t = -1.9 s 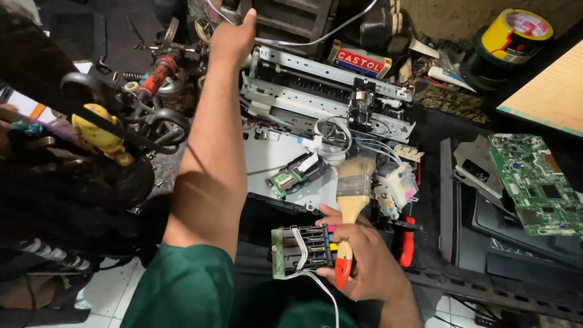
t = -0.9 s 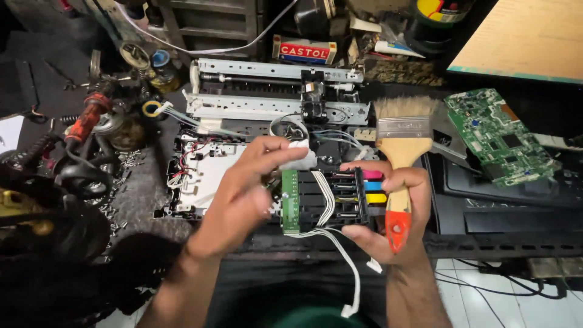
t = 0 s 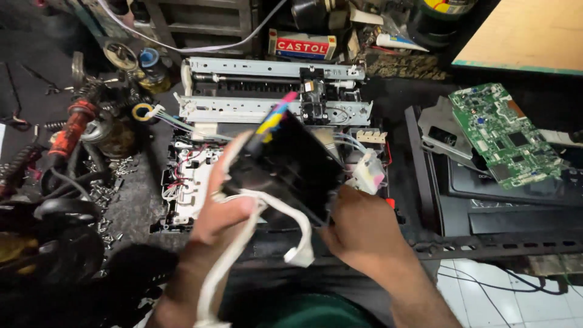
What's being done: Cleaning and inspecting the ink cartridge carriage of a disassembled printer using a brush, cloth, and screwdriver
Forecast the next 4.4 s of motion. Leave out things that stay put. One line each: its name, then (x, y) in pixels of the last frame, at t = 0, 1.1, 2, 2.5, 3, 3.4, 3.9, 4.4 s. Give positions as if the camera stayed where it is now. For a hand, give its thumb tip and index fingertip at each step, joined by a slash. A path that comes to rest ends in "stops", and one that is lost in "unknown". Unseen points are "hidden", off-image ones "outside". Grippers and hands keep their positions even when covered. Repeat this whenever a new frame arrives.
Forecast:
black ink cartridge carriage with coloured tabs: (284, 169) (319, 244) (334, 212) (330, 183) (377, 214) (426, 286) (331, 211) (301, 198)
crumpled white cloth: hidden (340, 180) (468, 178) (365, 249) (429, 233) (480, 292) (401, 207) (395, 200)
left hand: (245, 205)/(256, 132) (300, 282)/(316, 193) (334, 251)/(301, 174) (352, 218)/(292, 153) (340, 290)/(321, 192) outside/(364, 232) (314, 264)/(305, 150) (293, 236)/(278, 146)
right hand: (328, 226)/(337, 210) (351, 190)/(312, 151) (455, 178)/(473, 173) (363, 241)/(380, 233) (385, 252)/(421, 210) (406, 258)/(426, 227) (395, 211)/(389, 198) (398, 209)/(376, 187)

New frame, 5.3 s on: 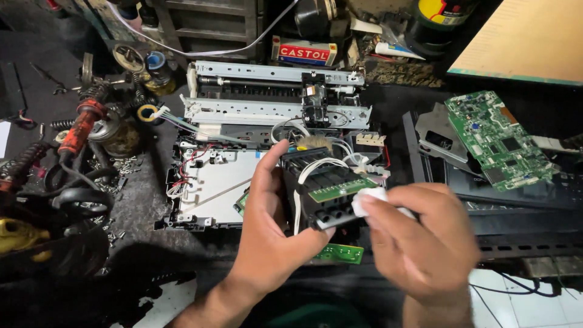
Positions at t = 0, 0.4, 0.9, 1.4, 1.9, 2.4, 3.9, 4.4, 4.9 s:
black ink cartridge carriage with coloured tabs: (326, 187) (324, 189) (330, 186) (331, 185) (337, 185) (342, 189) (334, 174) (317, 157) (318, 161)
crumpled white cloth: (373, 201) (395, 211) (392, 215) (398, 214) (412, 212) (412, 214) (428, 216) (404, 185) (413, 192)
left hand: (329, 224)/(290, 143) (336, 219)/(286, 143) (340, 219)/(293, 145) (339, 220)/(300, 147) (338, 221)/(307, 147) (349, 225)/(309, 148) (341, 203)/(300, 133) (314, 180)/(288, 123) (319, 186)/(289, 127)
right hand: (372, 212)/(366, 201) (369, 191)/(380, 200) (373, 192)/(370, 200) (391, 196)/(396, 202) (407, 199)/(414, 204) (394, 206)/(400, 207) (411, 202)/(457, 207) (391, 200)/(411, 163) (407, 184)/(409, 180)

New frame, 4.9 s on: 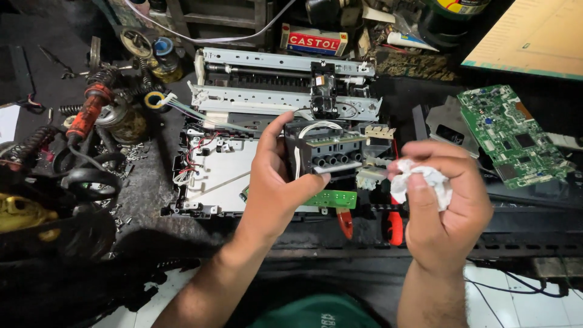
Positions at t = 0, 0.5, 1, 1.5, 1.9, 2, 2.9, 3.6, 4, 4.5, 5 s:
black ink cartridge carriage with coloured tabs: (324, 149) (325, 152) (327, 155) (326, 163) (328, 160) (329, 161) (328, 176) (333, 166) (339, 168) (333, 167) (319, 161)
crumpled white cloth: (421, 183) (418, 180) (375, 196) (374, 192) (377, 191) (379, 194) (435, 193) (432, 204) (409, 199) (404, 200) (442, 203)
left hand: (324, 175)/(296, 114) (322, 178)/(294, 116) (338, 185)/(291, 114) (338, 191)/(287, 122) (335, 196)/(289, 124) (339, 196)/(290, 125) (338, 216)/(274, 144) (332, 203)/(296, 122) (339, 204)/(304, 125) (344, 204)/(288, 133) (331, 202)/(276, 126)
right hand: (416, 174)/(417, 170) (418, 178)/(408, 168) (371, 186)/(372, 182) (365, 181)/(363, 179) (373, 180)/(370, 180) (372, 183)/(369, 185) (427, 192)/(438, 189) (410, 198)/(444, 191) (393, 188)/(405, 190) (377, 179)/(383, 187) (416, 194)/(429, 195)

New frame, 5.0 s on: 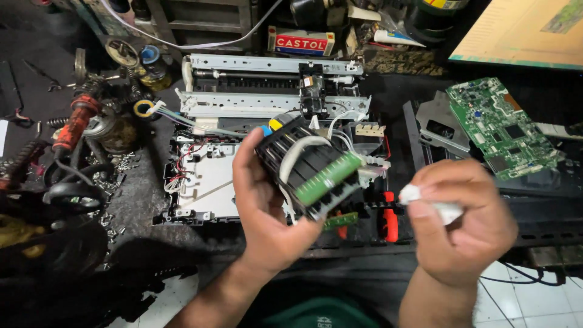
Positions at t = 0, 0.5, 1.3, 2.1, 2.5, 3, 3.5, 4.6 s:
black ink cartridge carriage with coloured tabs: (308, 166) (313, 164) (324, 170) (317, 171) (275, 165) (262, 164) (204, 158) (243, 140)
wooden paintbrush with red-tipped handle: (342, 231) (342, 231) (342, 231) (342, 231) (342, 231) (342, 231) (342, 231) (320, 169)
crumpled white cloth: (432, 202) (386, 225) (390, 233) (380, 264) (411, 228) (439, 195) (410, 189) hidden
left hand: (322, 207)/(263, 133) (321, 198)/(272, 126) (305, 206)/(280, 129) (302, 213)/(270, 127) (275, 209)/(219, 121) (245, 203)/(209, 120) (197, 196)/(142, 136) (233, 159)/(189, 122)
right hand: (406, 195)/(419, 196) (344, 220)/(354, 204) (372, 220)/(372, 205) (347, 254)/(359, 243) (327, 260)/(337, 247) (424, 198)/(437, 169) (409, 187)/(400, 179) (348, 220)/(334, 197)

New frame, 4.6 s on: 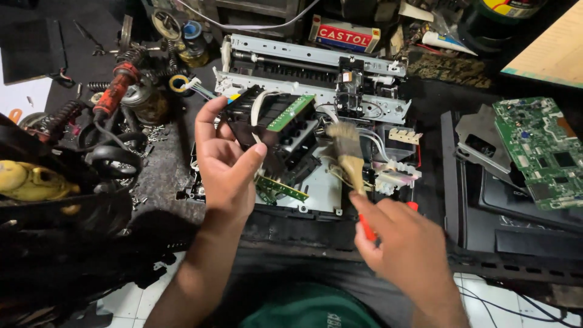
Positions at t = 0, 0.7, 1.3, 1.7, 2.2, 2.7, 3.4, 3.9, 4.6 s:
black ink cartridge carriage with coloured tabs: (275, 128) (296, 124) (321, 140) (313, 137) (305, 163) (295, 164) (311, 140) (309, 111) (318, 115)
wooden paintbrush with red-tipped handle: (353, 169) (396, 190) (408, 203) (375, 228) (435, 219) (399, 224) (432, 199) (407, 209) (367, 204)
crumpled white cloth: hidden (446, 258) (384, 234) (363, 262) (422, 255) (394, 253) (412, 228) hidden hidden
left hand: (263, 145)/(224, 101) (284, 147)/(250, 94) (305, 167)/(285, 114) (300, 163)/(273, 105) (270, 186)/(285, 104) (246, 175)/(314, 108) (279, 161)/(277, 81) (303, 141)/(280, 103) (299, 162)/(291, 116)
right hand: (367, 225)/(356, 199) (469, 251)/(459, 238) (395, 224)/(389, 213) (377, 231)/(368, 222) (440, 237)/(431, 213) (394, 233)/(386, 202) (425, 207)/(425, 170) (400, 226)/(414, 203) (356, 216)/(359, 200)

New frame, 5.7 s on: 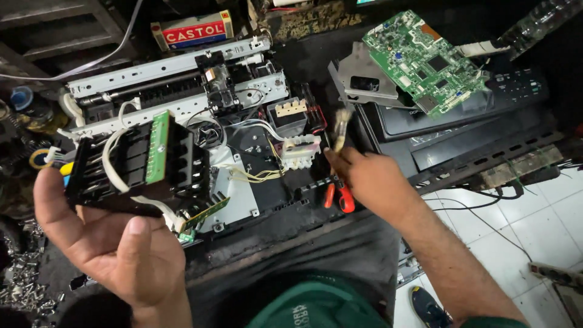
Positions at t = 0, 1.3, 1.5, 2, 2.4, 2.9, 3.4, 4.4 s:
black ink cartridge carriage with coloured tabs: (138, 166) (120, 176) (131, 168) (163, 158) (172, 147) (197, 150) (223, 172) (187, 173)
wooden paintbrush with red-tipped handle: (339, 146) (306, 145) stops
crumpled white cloth: hidden (329, 223) (319, 218) (303, 215) (302, 186) stops
left hand: (138, 221)/(45, 175) (97, 247)/(28, 184) (110, 236)/(44, 172) (150, 207)/(91, 151) (159, 200)/(103, 146) (188, 191)/(130, 134) (189, 198)/(161, 117) (191, 216)/(132, 136)
right hand: (348, 175)/(327, 155) (330, 215)/(331, 216) (326, 218)/(318, 207) (297, 214)/(308, 211) (307, 209)/(309, 199) (327, 218)/(321, 215) (264, 207)/(262, 147) (305, 151)/(307, 154)

